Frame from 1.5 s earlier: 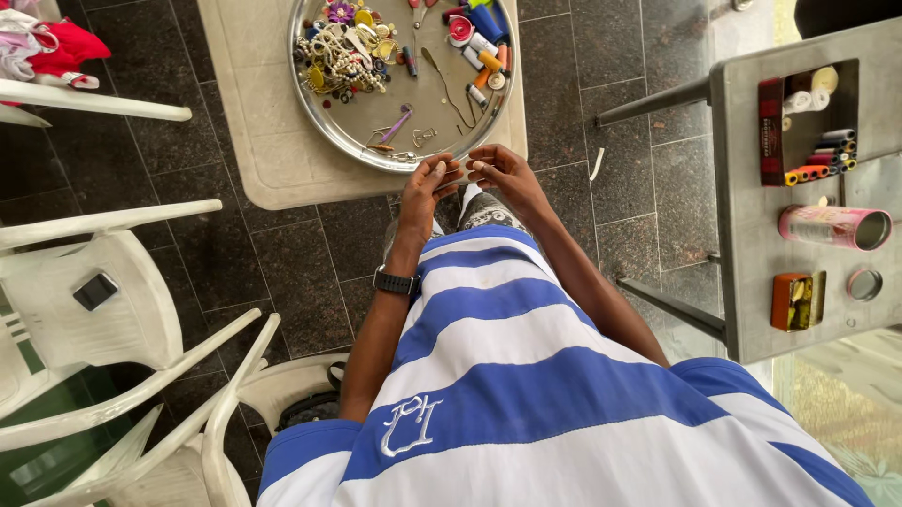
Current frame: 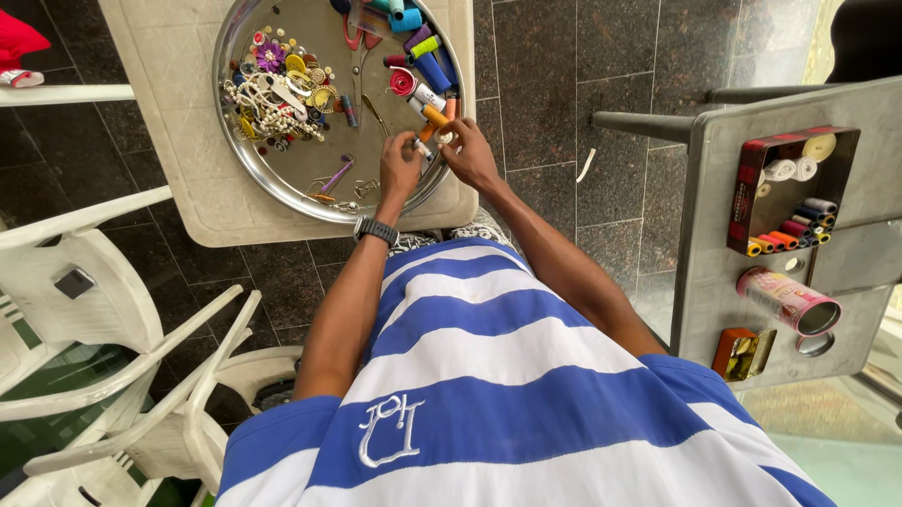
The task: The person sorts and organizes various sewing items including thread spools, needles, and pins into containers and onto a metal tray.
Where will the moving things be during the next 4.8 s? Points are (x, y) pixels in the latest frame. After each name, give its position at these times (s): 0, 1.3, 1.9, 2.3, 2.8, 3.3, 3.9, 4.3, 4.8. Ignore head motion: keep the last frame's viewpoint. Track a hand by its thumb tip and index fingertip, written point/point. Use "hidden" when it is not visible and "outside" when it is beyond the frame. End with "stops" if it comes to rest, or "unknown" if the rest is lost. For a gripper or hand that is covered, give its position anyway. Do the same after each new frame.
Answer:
slim white thread spool: (421, 148) (405, 132) (401, 150) (367, 161) (376, 162) (375, 163) (380, 161) (378, 159) (393, 165)
golden yellow thread spool: (437, 118) (441, 120) (414, 162) (381, 173) (386, 180) (388, 180) (393, 179) (385, 168) (395, 177)
bright orange thread spool: (426, 134) (426, 134) (424, 147) (425, 145) (431, 137) (437, 130) (451, 143) (449, 152) (446, 165)
grey thread spool: (419, 107) (419, 107) (419, 107) (419, 107) (419, 107) (419, 107) (423, 145) (429, 143) (407, 170)
left hand: (418, 151)/(411, 136) (413, 139)/(402, 130) (413, 143)/(418, 145) (382, 157)/(383, 151) (393, 161)/(396, 152) (395, 164)/(394, 157) (405, 165)/(401, 156) (406, 163)/(398, 156) (419, 175)/(412, 166)
right hand: (440, 147)/(443, 134) (449, 140)/(439, 127) (427, 169)/(432, 156) (438, 151)/(428, 138) (444, 143)/(437, 132) (445, 137)/(449, 123) (445, 147)/(451, 143) (449, 143)/(458, 137) (430, 165)/(435, 162)

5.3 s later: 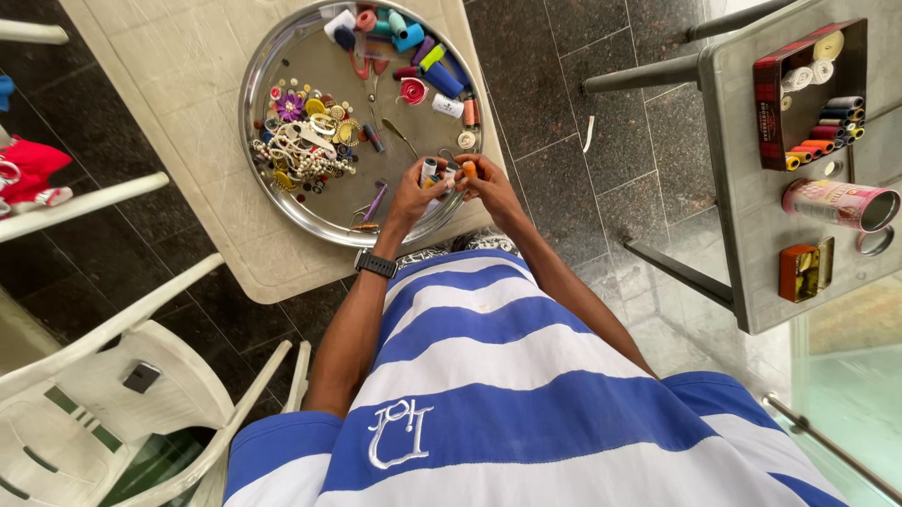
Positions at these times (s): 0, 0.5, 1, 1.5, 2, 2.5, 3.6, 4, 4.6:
slim white thread spool: (428, 170) (491, 192) (633, 291) (689, 317) (726, 289) (783, 241) (858, 195) (868, 201) (859, 204)
golden yellow thread spool: (428, 183) (525, 239) (622, 296) (678, 319) (715, 290) (771, 243) (849, 198) (859, 205) (852, 209)
bright orange thread spool: (469, 170) (526, 211) (656, 325) (708, 352) (765, 329) (821, 284) (883, 272) (885, 264) (873, 265)
grey thread spool: (450, 172) (530, 212) (691, 345) (750, 373) (785, 334) (844, 275) outside outside outside
left hand: (451, 182)/(447, 169) (508, 208)/(508, 193) (634, 316)/(642, 303) (687, 340)/(693, 328) (722, 312)/(725, 303) (778, 264)/(777, 258) (859, 217)/(852, 208) (869, 223)/(863, 214) (860, 224)/(854, 216)
right hand: (463, 181)/(457, 162) (520, 221)/(526, 193) (644, 328)/(652, 318) (695, 351)/(701, 344) (749, 331)/(758, 325) (803, 287)/(812, 288) (862, 273)/(874, 279) (859, 263)/(877, 267) (846, 265)/(860, 264)

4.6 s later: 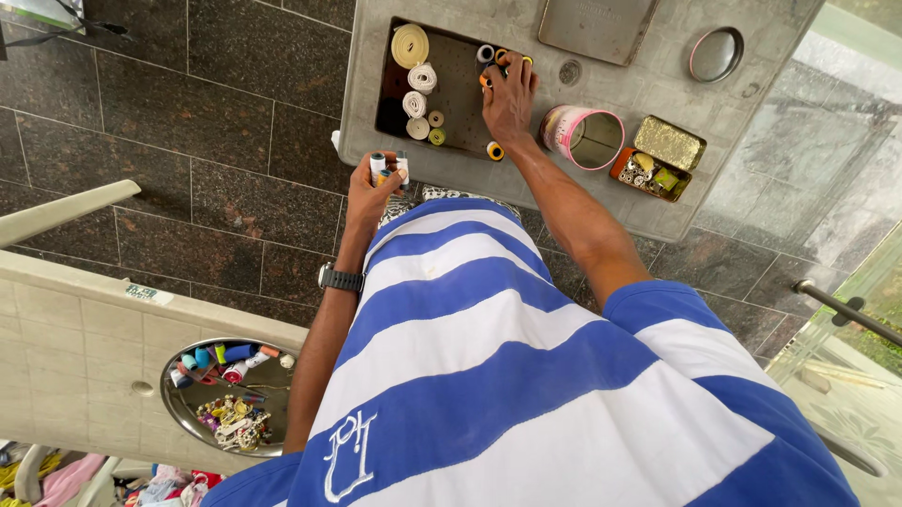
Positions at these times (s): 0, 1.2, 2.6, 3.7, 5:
slim white thread spool: (378, 168) (421, 138) (395, 147) (401, 142) (407, 157)
golden yellow thread spool: (382, 179) (425, 150) (406, 171) (412, 167) (483, 111)
grey thread spool: (402, 168) (447, 139) (498, 90) (482, 95) (482, 95)
left hand: (403, 172)/(397, 158) (448, 150)/(441, 135) (418, 152)/(412, 143) (424, 146)/(417, 138) (404, 149)/(405, 145)
right hand: (486, 91)/(488, 76) (454, 144)/(449, 131) (494, 97)/(501, 86) (473, 122)/(480, 103) (479, 113)/(488, 103)

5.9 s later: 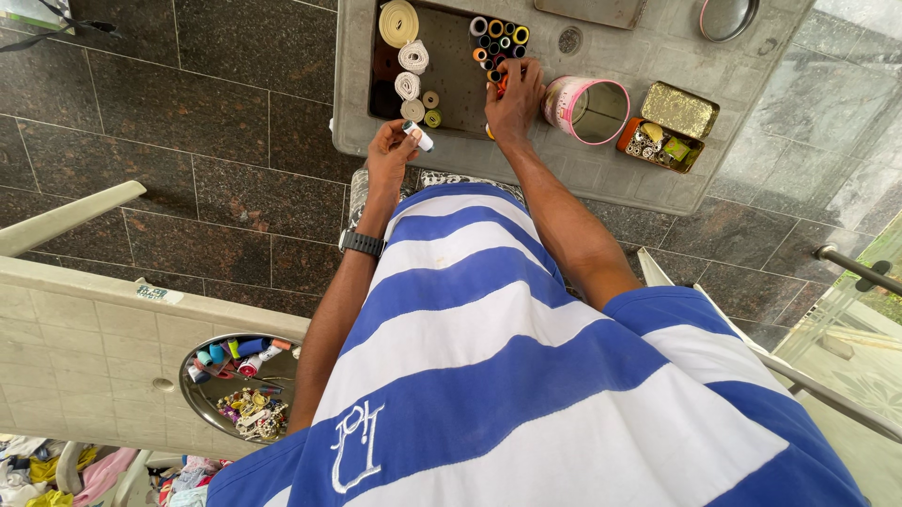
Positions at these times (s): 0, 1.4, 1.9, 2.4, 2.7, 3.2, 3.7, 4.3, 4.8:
slim white thread spool: (419, 137) (486, 102) (499, 97) (498, 89) (498, 88) (482, 117) stops
left hand: (416, 133)/(412, 127) (441, 143)/(433, 127) (434, 145)/(429, 131) (430, 145)/(426, 132) (431, 145)/(426, 133) (428, 139)/(425, 127) (430, 152)/(429, 142) (444, 246)/(441, 231) (402, 326)/(401, 308)
right hand: (488, 88)/(501, 72) (483, 108)/(489, 95) (497, 102)/(504, 89) (495, 98)/(502, 86) (495, 98)/(501, 85) (494, 99)/(502, 83) (453, 159)/(457, 138) (472, 245)/(471, 226) (435, 325)/(428, 305)

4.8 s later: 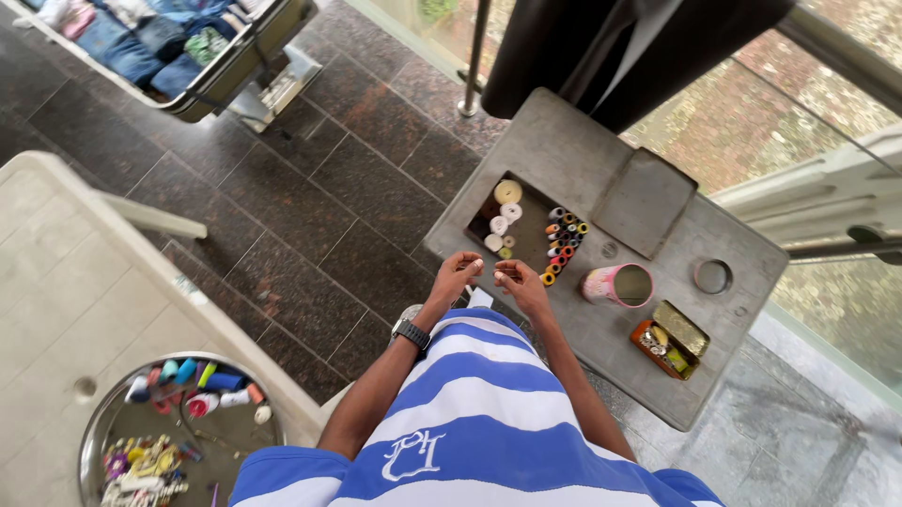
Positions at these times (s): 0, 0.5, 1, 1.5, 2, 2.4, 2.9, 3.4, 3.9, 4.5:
left hand: (478, 263)/(479, 259) (408, 279)/(414, 274) (393, 284)/(398, 279) (402, 327)/(407, 321) (367, 365)/(373, 358) (287, 433)/(294, 422) (249, 470)/(255, 458) (204, 466)/(211, 454) (222, 453)/(229, 442) (259, 426)/(264, 416)
right hand: (498, 274)/(497, 267) (438, 292)/(436, 284) (410, 297)/(406, 288) (456, 320)/(449, 317) (388, 337)/(383, 331) (313, 424)/(312, 418) (257, 457)/(258, 450) (224, 447)/(223, 438) (248, 418)/(249, 414) (289, 380)/(290, 375)

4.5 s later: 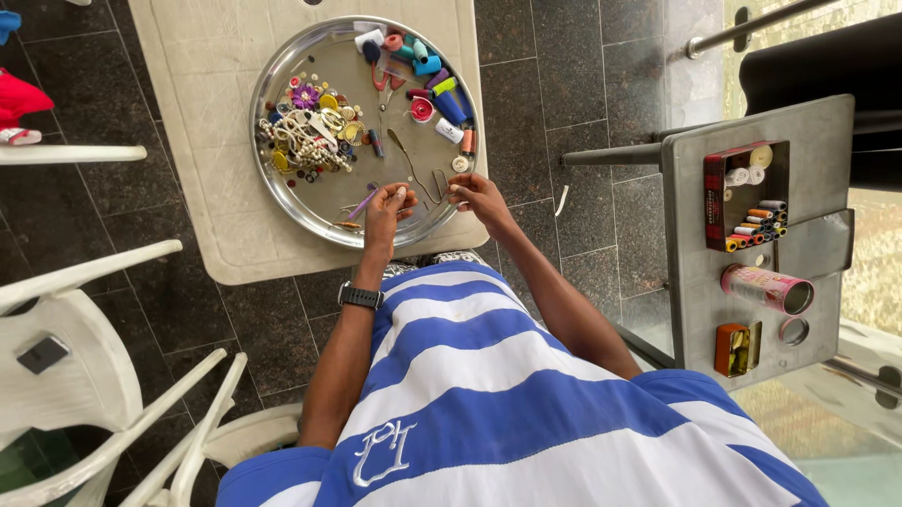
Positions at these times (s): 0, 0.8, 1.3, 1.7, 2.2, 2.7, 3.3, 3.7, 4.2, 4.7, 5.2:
thick white thread spool: (448, 131) (448, 131) (458, 106) (452, 111) (431, 150) (425, 154) (442, 135) (418, 139) (395, 146) (389, 143) (381, 149)
salmon pink thread spool: (468, 141) (468, 141) (468, 141) (468, 141) (468, 141) (471, 122) (456, 133) (430, 147) (410, 150) (404, 147) (399, 151)
maroon thread spool: (419, 94) (419, 94) (419, 94) (419, 94) (419, 94) (419, 94) (419, 94) (419, 94) (414, 14) (432, 27) (411, 35)
left hand: (401, 190)/(406, 186) (395, 177)/(400, 174) (401, 169)/(405, 168) (443, 150)/(426, 142) (429, 159)/(429, 161) (431, 164)/(427, 164) (449, 145)/(448, 138) (426, 154)/(427, 150) (412, 156)/(410, 151) (408, 151)/(406, 146) (403, 154)/(404, 149)
right hand: (454, 187)/(451, 182) (456, 160)/(465, 126) (463, 135)/(465, 120) (448, 140)/(456, 131) (467, 141)/(471, 132) (466, 146)/(464, 137) (453, 158)/(451, 152) (453, 135)/(450, 130) (439, 88)/(431, 71) (458, 85)/(454, 79) (448, 96)/(447, 89)

